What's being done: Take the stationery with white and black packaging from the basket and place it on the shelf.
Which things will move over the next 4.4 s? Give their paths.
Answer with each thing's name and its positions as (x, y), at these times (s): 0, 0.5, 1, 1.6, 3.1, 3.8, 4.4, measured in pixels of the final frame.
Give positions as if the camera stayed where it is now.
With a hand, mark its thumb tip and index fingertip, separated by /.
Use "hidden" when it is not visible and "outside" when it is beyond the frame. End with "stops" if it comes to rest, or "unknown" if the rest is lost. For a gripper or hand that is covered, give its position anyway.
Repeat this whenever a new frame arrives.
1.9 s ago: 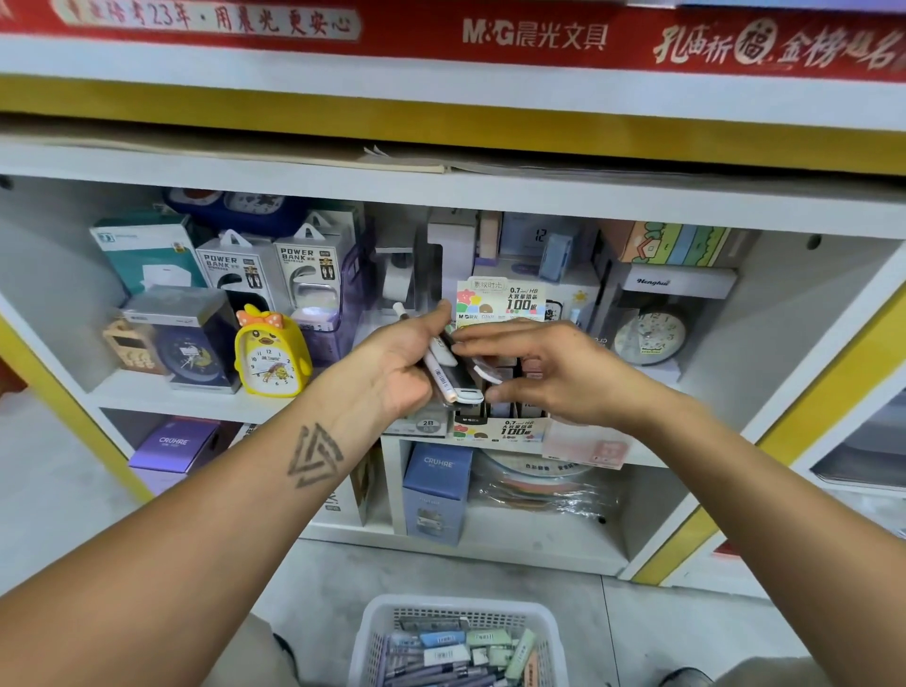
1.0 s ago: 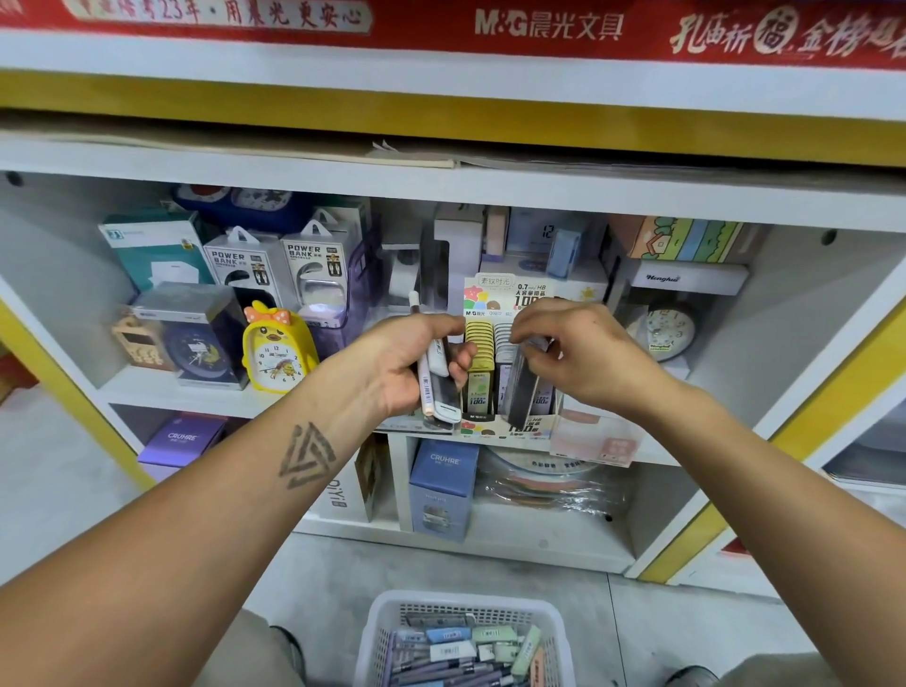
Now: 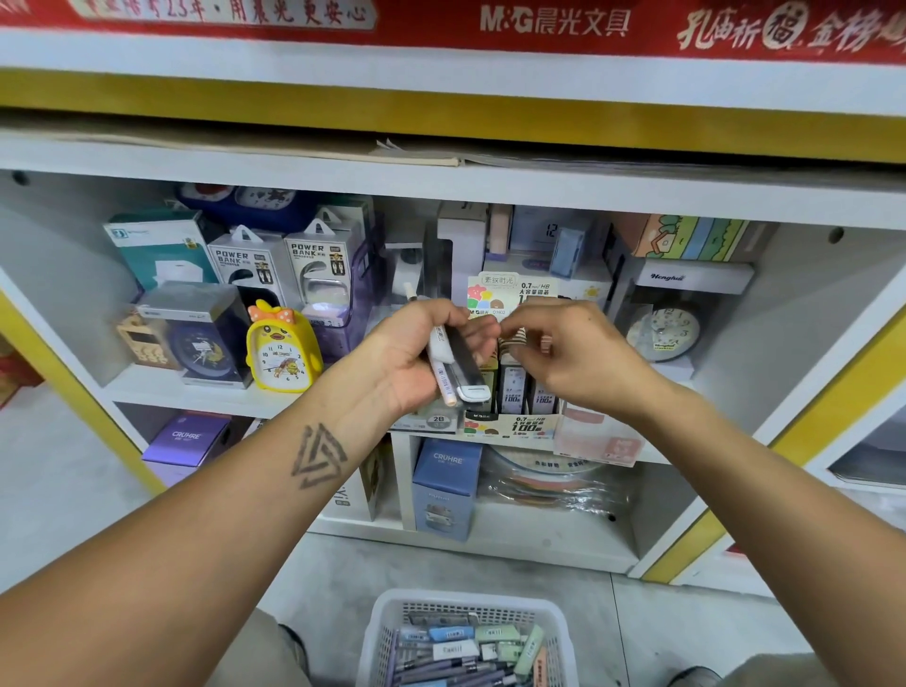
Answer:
black lead refill case with white cap: (466, 368) (460, 348) (521, 380) (515, 395) hidden hidden hidden
black lead refill case with white cap: (457, 374) (441, 355) (463, 367) (485, 362) (516, 387) stops
white eraser: (440, 344) (415, 334) (440, 345) (458, 359) (478, 351) (466, 338) (400, 310)
pale pink pen: (437, 365) (409, 343) (436, 362) (445, 356) (456, 363) (395, 371) (329, 333)
left hand: (472, 326)/(478, 319) (431, 314)/(447, 304) (467, 332)/(485, 318) (491, 316)/(509, 315) (485, 336)/(504, 333) (430, 346)/(446, 345) (326, 341)/(332, 360)
right hand: (518, 347)/(495, 336) (494, 370)/(466, 336) (524, 359)/(511, 347) (489, 356)/(496, 339) (511, 305)/(507, 306) (493, 322)/(484, 305) (415, 299)/(413, 291)

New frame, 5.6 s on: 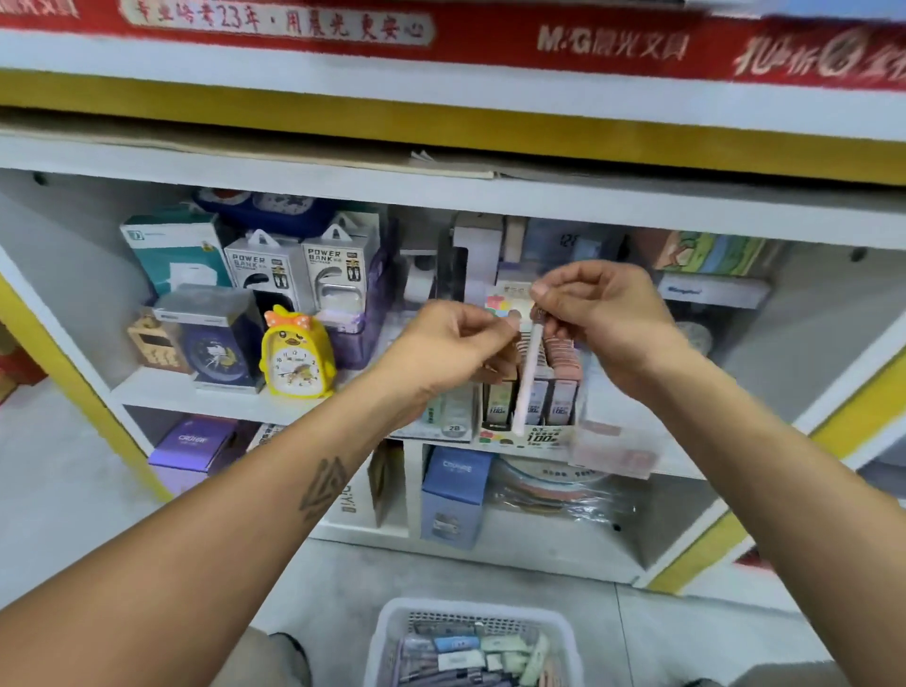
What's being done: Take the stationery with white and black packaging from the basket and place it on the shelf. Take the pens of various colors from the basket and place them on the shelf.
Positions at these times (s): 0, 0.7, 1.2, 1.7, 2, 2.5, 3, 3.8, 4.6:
pale pink pen: (528, 368) (624, 359) (606, 353) (607, 347) stops
bunch of pastel pens: (456, 680) (456, 680) (456, 680) (456, 680) (456, 680) (456, 680) outside outside (476, 630)
left hand: (514, 333)/(516, 341) (610, 436)/(596, 421) (616, 427)/(600, 423) (534, 470)/(545, 474) (432, 627)/(434, 605) outside/(428, 671) outside outside (488, 653)/(498, 636)
right hand: (535, 296)/(539, 294) (639, 326)/(647, 326) (627, 333)/(612, 320) (593, 403)/(570, 387) (520, 617)/(502, 611) outside outside outside/(530, 680) (565, 557)/(560, 544)

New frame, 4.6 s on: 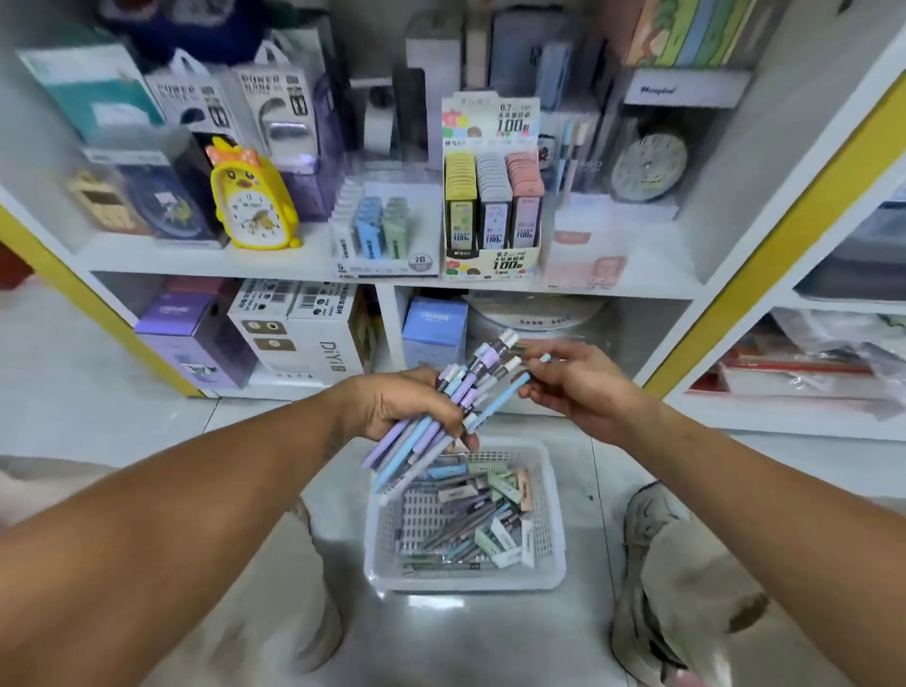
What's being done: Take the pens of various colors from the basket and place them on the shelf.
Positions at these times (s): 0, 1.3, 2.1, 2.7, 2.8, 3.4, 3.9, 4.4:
bunch of pastel pens: (442, 411) (512, 149) (510, 137) (535, 112) (532, 108) (529, 136) (521, 126) (534, 138)
light blue pen: (504, 395) (577, 148) (581, 126) (584, 105) stops
light grey pen: hidden (531, 179) (534, 169) (626, 114) (637, 103) (611, 124) (601, 125) (589, 135)
left hand: (458, 438)/(468, 429) (541, 195)/(547, 183) (538, 172)/(550, 162) (557, 148)/(560, 139) (553, 147)/(556, 135) (551, 169)/(552, 159) (543, 165)/(545, 156) (553, 178)/(559, 168)
right hand: (530, 368)/(525, 359) (591, 129)/(603, 128) (552, 118)/(553, 150) (651, 88)/(652, 86) (666, 85)/(674, 75) (627, 126)/(628, 130) (631, 137)/(610, 108) (635, 179)/(631, 139)

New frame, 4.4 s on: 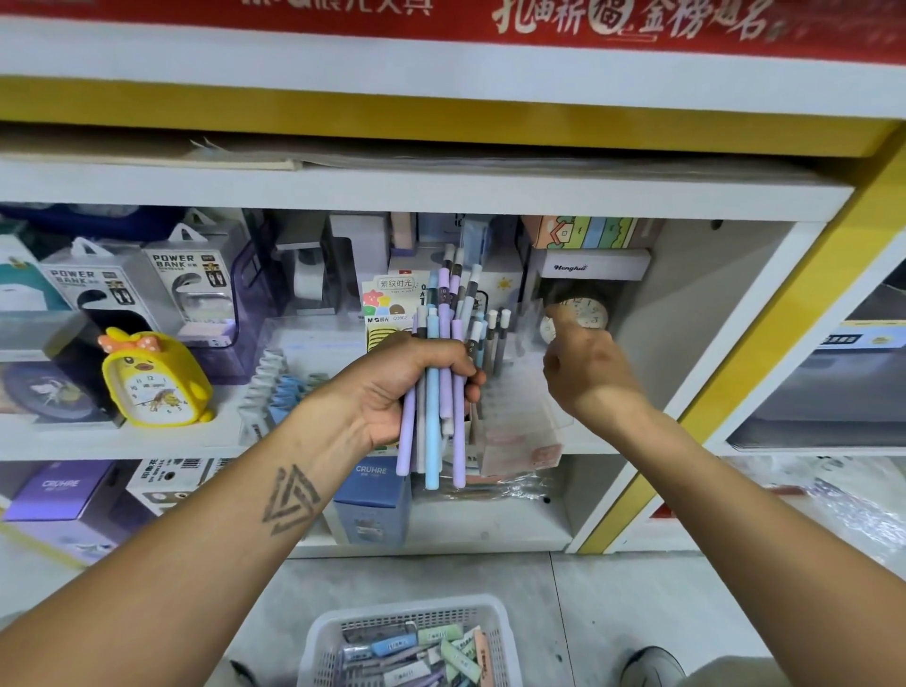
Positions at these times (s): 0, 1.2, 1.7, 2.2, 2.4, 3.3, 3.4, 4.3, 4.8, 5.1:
light grey pen: hidden (516, 341) (507, 356) (501, 356) hidden hidden hidden hidden hidden hidden
light grey pen: hidden hidden hidden (477, 320) (494, 334) (503, 357) (500, 361) (505, 361) stops
purple pen: hidden hidden hidden hidden (459, 419) (450, 414) (450, 414) (494, 373) (524, 336) (524, 336)
left hand: (470, 378)/(474, 371) (467, 372)/(471, 369) (467, 372)/(472, 369) (476, 378)/(480, 374) (484, 388)/(492, 388) (464, 372)/(472, 369) (464, 371)/(473, 368) (478, 372)/(495, 367) (463, 375)/(472, 373) (465, 378)/(472, 375)
right hand: (557, 353)/(549, 312) (533, 304)/(533, 306) (512, 324)/(512, 323) (517, 306)/(512, 293) (503, 298)/(504, 292) (504, 341)/(515, 334) (501, 345)/(510, 342) (528, 306)/(526, 310) (536, 309)/(538, 305) (537, 314)/(539, 316)

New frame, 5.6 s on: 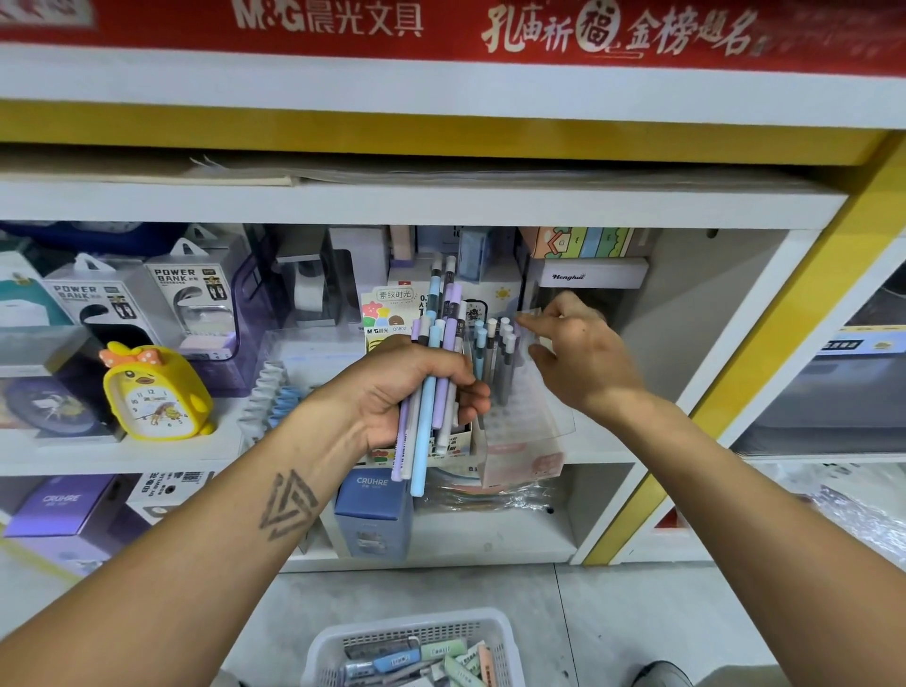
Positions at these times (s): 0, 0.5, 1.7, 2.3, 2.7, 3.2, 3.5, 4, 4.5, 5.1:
bunch of pastel pens: (429, 385) (437, 390) (424, 386) (427, 386) (435, 389) (428, 384) (430, 386) (431, 389) (439, 397) (450, 416)
purple pen: hidden (456, 375) (550, 354) (528, 360) (520, 363) stops
light grey pen: hidden hidden (454, 397) (460, 391) (478, 377) (546, 350) (540, 350) (533, 355) (527, 352) hidden
left hand: (469, 392)/(475, 385) (483, 400)/(491, 391) (477, 396)/(480, 387) (477, 388)/(482, 383) (488, 385)/(493, 379) (474, 372)/(478, 376) (476, 379)/(481, 381) (479, 382)/(482, 384) (494, 394)/(494, 394) (505, 430)/(505, 428)
right hand: (537, 344)/(520, 309) (541, 349)/(547, 314) (570, 298)/(575, 293) (531, 335)/(537, 330) (514, 312)/(510, 321) (559, 308)/(560, 299) (554, 319)/(558, 315) (548, 329)/(538, 315) (537, 339)/(541, 306) (529, 290)/(525, 298)

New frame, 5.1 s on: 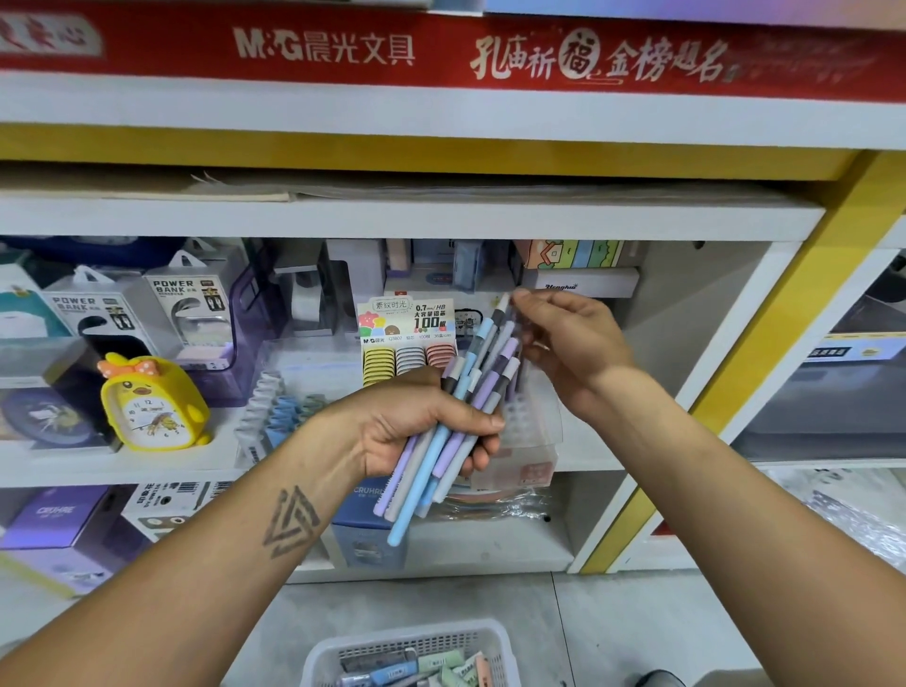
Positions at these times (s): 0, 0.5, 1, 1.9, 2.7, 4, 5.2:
bunch of pastel pens: (444, 425) (416, 405) (416, 401) (415, 399) (425, 405) (431, 406) (434, 412)
light grey pen: (490, 337) (533, 347) (503, 383) hidden hidden hidden hidden
light grey pen: hidden (445, 403) (445, 402) (514, 367) (519, 376) hidden hidden
purple pen: hidden hidden hidden (435, 381) (453, 377) (535, 365) hidden
left hand: (499, 438)/(499, 436) (466, 399)/(469, 400) (466, 398)/(469, 396) (465, 387)/(470, 393) (476, 393)/(478, 397) (479, 394)/(480, 404) (486, 412)/(491, 419)
right hand: (522, 300)/(518, 308) (548, 316)/(548, 308) (505, 358)/(507, 354) (546, 311)/(547, 306) (530, 345)/(526, 339) (537, 330)/(540, 335) (507, 308)/(502, 327)

